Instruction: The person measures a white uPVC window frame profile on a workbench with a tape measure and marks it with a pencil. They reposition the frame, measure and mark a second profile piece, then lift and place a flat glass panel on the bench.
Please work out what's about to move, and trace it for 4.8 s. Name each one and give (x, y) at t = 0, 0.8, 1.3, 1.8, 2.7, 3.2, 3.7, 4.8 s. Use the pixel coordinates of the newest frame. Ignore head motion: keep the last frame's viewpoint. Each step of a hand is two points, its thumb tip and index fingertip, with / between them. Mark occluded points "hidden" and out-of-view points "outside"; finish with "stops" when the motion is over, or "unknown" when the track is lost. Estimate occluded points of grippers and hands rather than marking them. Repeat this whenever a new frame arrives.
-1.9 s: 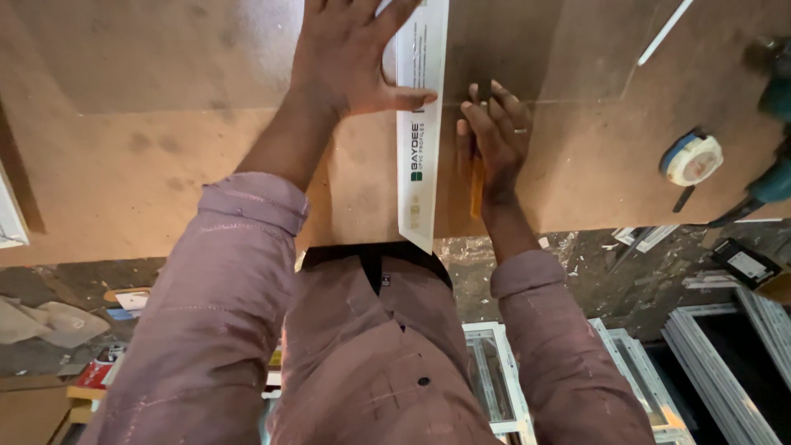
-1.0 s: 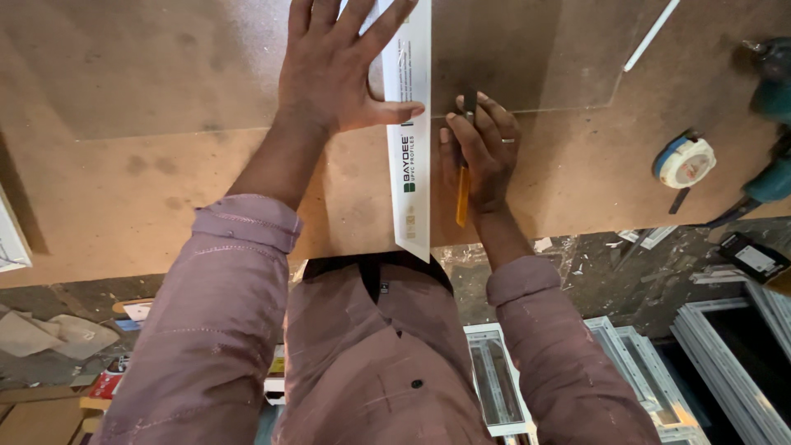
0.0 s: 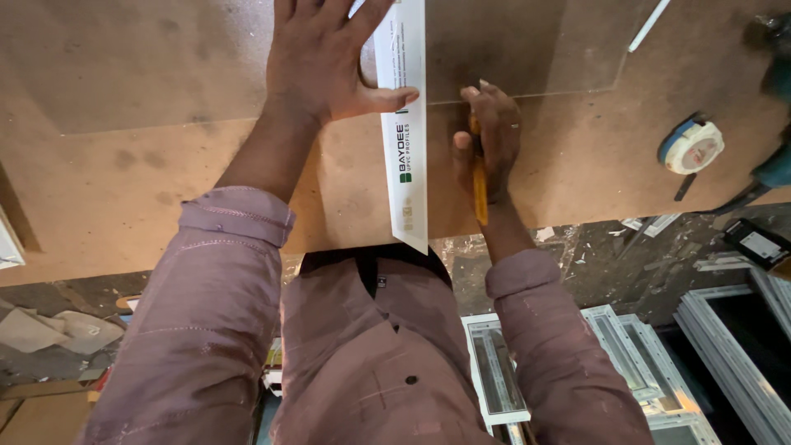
yellow-handled glass cutter: (478, 171) (560, 95) (576, 34) outside (548, 14) (542, 16) (544, 17) (558, 52)
left hand: (398, 101)/outside (406, 98)/outside (414, 99)/outside (416, 98)/outside (403, 98)/outside stops
right hand: (461, 132)/(472, 95) (536, 55)/(516, 37) unknown

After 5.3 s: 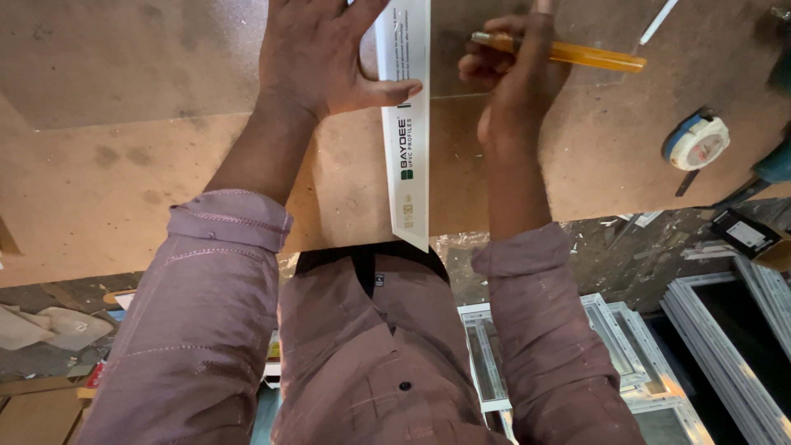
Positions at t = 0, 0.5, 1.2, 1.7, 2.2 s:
yellow-handled glass cutter: (556, 52) (552, 57) (557, 16) (550, 16) (546, 7)
right hand: (538, 14)/(494, 32) (538, 15)/(500, 31) outside outside outside

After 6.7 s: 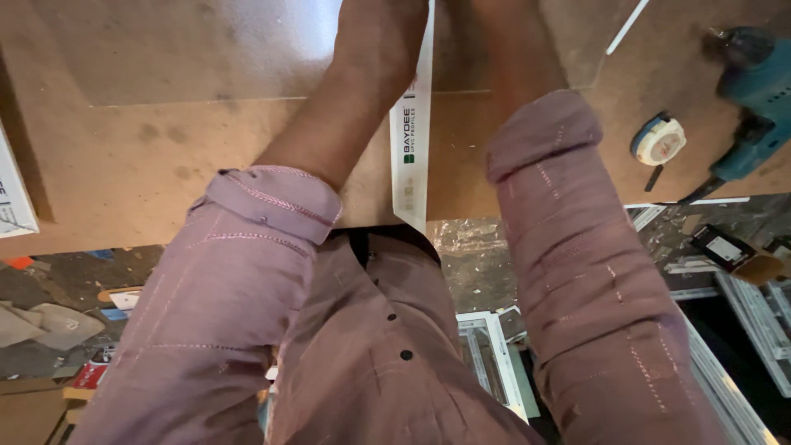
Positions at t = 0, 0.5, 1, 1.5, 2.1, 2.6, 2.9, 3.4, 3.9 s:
white uPVC profile with mitred end: (412, 106) (408, 107) (407, 101) (404, 81) (402, 83) (402, 86) (401, 88) (401, 92) (407, 94)
yellow-handled glass cutter: hidden hidden outside (446, 22) (447, 75) (446, 110) (446, 120) (495, 122) (517, 121)
left hand: (394, 45)/(403, 27) (400, 67)/(399, 29) (395, 66)/(400, 20) (386, 72)/outside (390, 73)/outside (392, 68)/outside (393, 67)/(391, 4) (398, 60)/(396, 13) (399, 58)/(396, 25)

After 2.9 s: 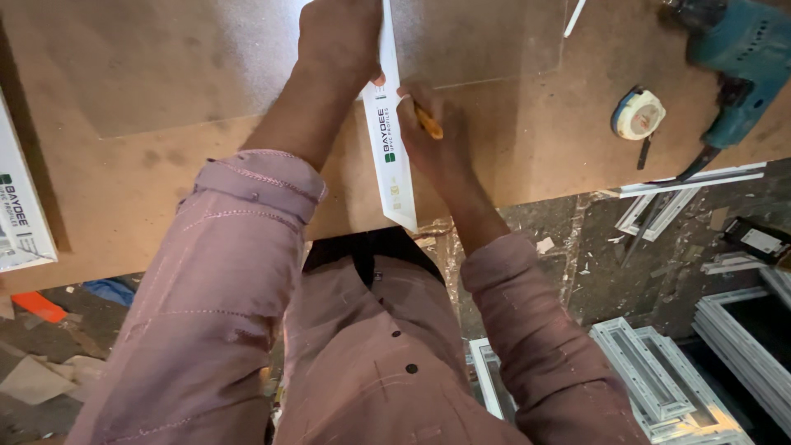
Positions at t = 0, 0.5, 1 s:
yellow-handled glass cutter: (425, 120) (473, 116) (493, 112)
left hand: (373, 82)/(364, 27) (378, 76)/(369, 34) (378, 75)/(372, 46)
right hand: (407, 98)/(400, 91) (452, 97)/(431, 90) (504, 98)/(476, 91)

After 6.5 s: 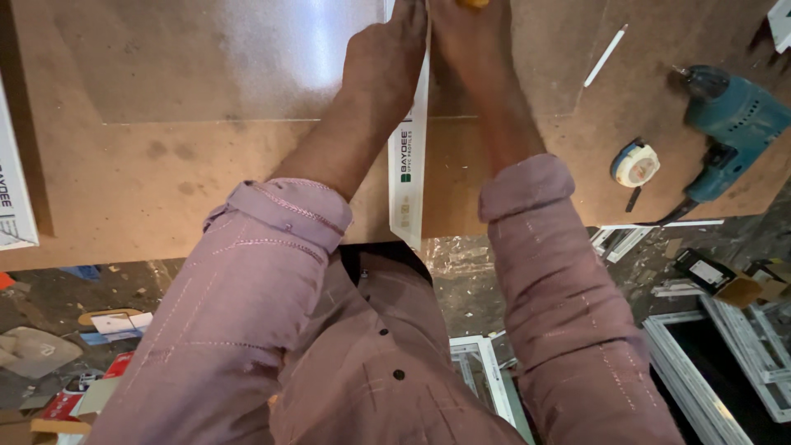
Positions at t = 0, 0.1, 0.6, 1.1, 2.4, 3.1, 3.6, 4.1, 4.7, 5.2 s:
white uPVC profile with mitred end: (410, 121) (410, 121) (408, 119) (408, 109) (265, 122) (270, 84) (244, 68) stops
yellow-handled glass cutter: (473, 2) (467, 6) (554, 104) (537, 249) (572, 180) (514, 195) (496, 197) (515, 149) (541, 10) outside
left hand: (386, 78)/(408, 3) (386, 78)/(408, 6) (399, 105)/(405, 18) (421, 75)/outside (289, 129)/(229, 81) (298, 72)/(236, 8) (279, 78)/(218, 5) (248, 15)/outside (220, 14)/outside (218, 24)/outside
right hand: outside outside (548, 71)/(530, 60) (553, 232)/(527, 215) (564, 144)/(566, 140) (481, 166)/(484, 151) (465, 171)/(474, 159) (483, 121)/(490, 111) outside outside

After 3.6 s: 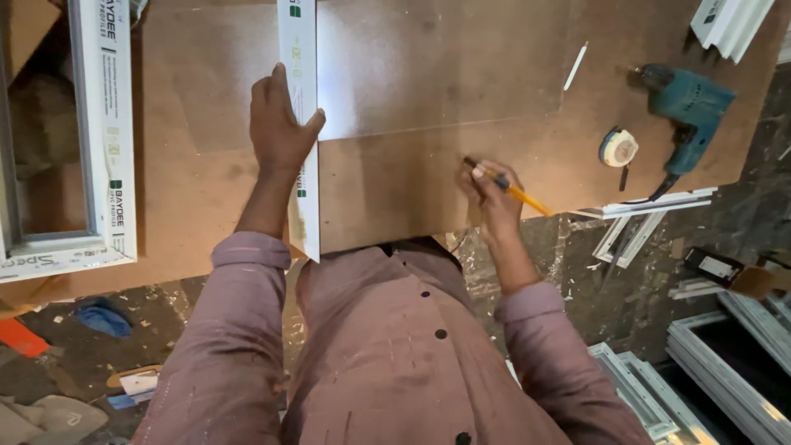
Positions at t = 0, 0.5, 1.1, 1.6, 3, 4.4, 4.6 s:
yellow-handled glass cutter: (508, 187) (518, 144) (522, 36) (502, 5) (541, 170) (582, 137) (582, 137)
left hand: (322, 113)/(278, 63) (300, 68)/(271, 33) (278, 69)/(263, 35) (276, 77)/(262, 49) (268, 110)/(249, 81) (355, 285)/(351, 269) (358, 282)/(351, 267)
right hand: (479, 171)/(484, 161) (488, 127)/(492, 119) (490, 13)/(491, 7) outside (514, 172)/(524, 164) (459, 114)/(484, 69) (456, 118)/(484, 70)

